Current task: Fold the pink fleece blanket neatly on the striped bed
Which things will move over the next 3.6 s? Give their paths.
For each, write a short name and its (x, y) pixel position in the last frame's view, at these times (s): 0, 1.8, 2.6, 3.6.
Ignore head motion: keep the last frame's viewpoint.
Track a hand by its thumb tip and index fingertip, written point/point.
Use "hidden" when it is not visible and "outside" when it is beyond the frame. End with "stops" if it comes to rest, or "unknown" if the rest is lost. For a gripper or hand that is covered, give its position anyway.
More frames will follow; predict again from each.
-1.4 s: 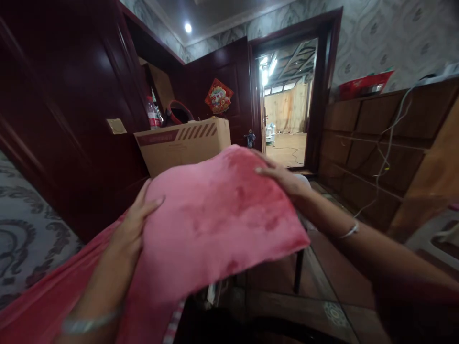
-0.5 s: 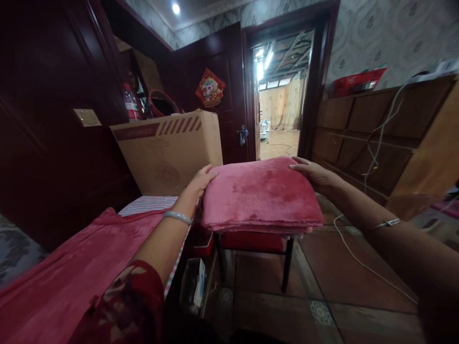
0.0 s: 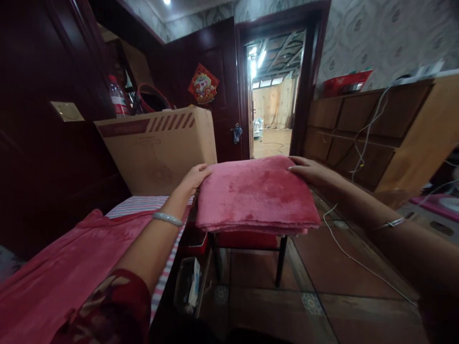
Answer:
left hand: (213, 170)/(210, 163) outside unknown

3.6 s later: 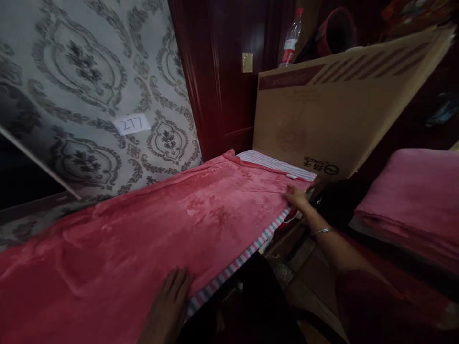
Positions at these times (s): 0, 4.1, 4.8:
pink fleece blanket: (136, 253) (189, 222) (176, 215)
left hand: (176, 299)/(192, 276) (182, 209)/(178, 201) (239, 245)/(237, 226)
right hand: (283, 194)/(287, 187) (243, 159)/(241, 157) (283, 174)/(287, 175)

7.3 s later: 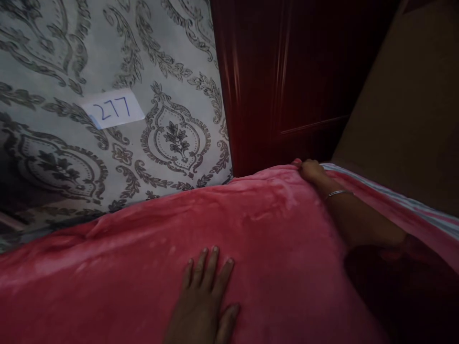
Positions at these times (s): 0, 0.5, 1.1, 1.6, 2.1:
pink fleece blanket: (172, 272) (168, 278) (174, 267) (178, 265) (181, 268)
left hand: (227, 300)/(232, 263) (230, 306)/(232, 264) (231, 301)/(233, 262) (235, 293)/(232, 257) (232, 294)/(234, 261)
right hand: (297, 167)/(294, 167) (319, 165)/(319, 164) (362, 179)/(368, 184) (393, 194)/(395, 203) outside

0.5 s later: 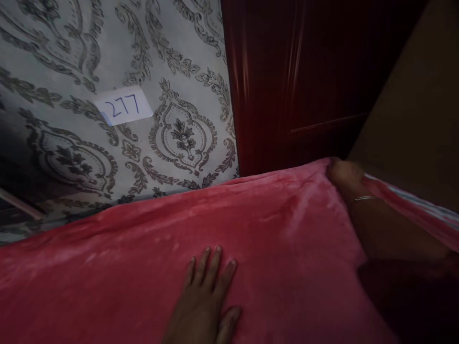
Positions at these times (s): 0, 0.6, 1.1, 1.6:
pink fleece blanket: (172, 272) (178, 262) (182, 261) (185, 264)
left hand: (232, 306)/(236, 264) (233, 301)/(236, 262) (237, 294)/(236, 256) (234, 295)/(237, 262)
right hand: (333, 165)/(332, 165) (383, 182)/(389, 187) (420, 200)/(422, 210) outside

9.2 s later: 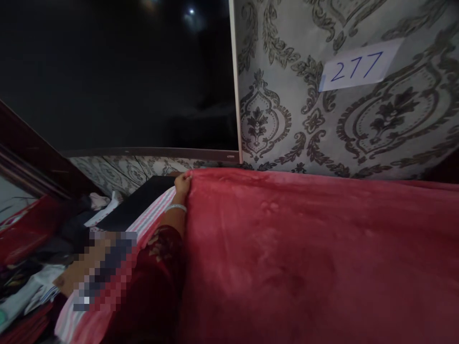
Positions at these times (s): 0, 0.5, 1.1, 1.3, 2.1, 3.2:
pink fleece blanket: (344, 263) outside hidden hidden hidden outside
left hand: (191, 177)/(191, 176) (199, 184)/(200, 180) (232, 214)/(234, 211) (232, 211)/(233, 207) (228, 200)/(227, 202) (235, 208)/(231, 210)

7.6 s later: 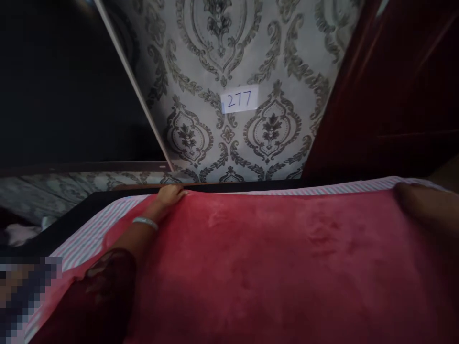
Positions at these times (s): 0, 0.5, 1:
left hand: (186, 191)/(183, 195) (149, 204)/(145, 211) (136, 211)/(134, 213)

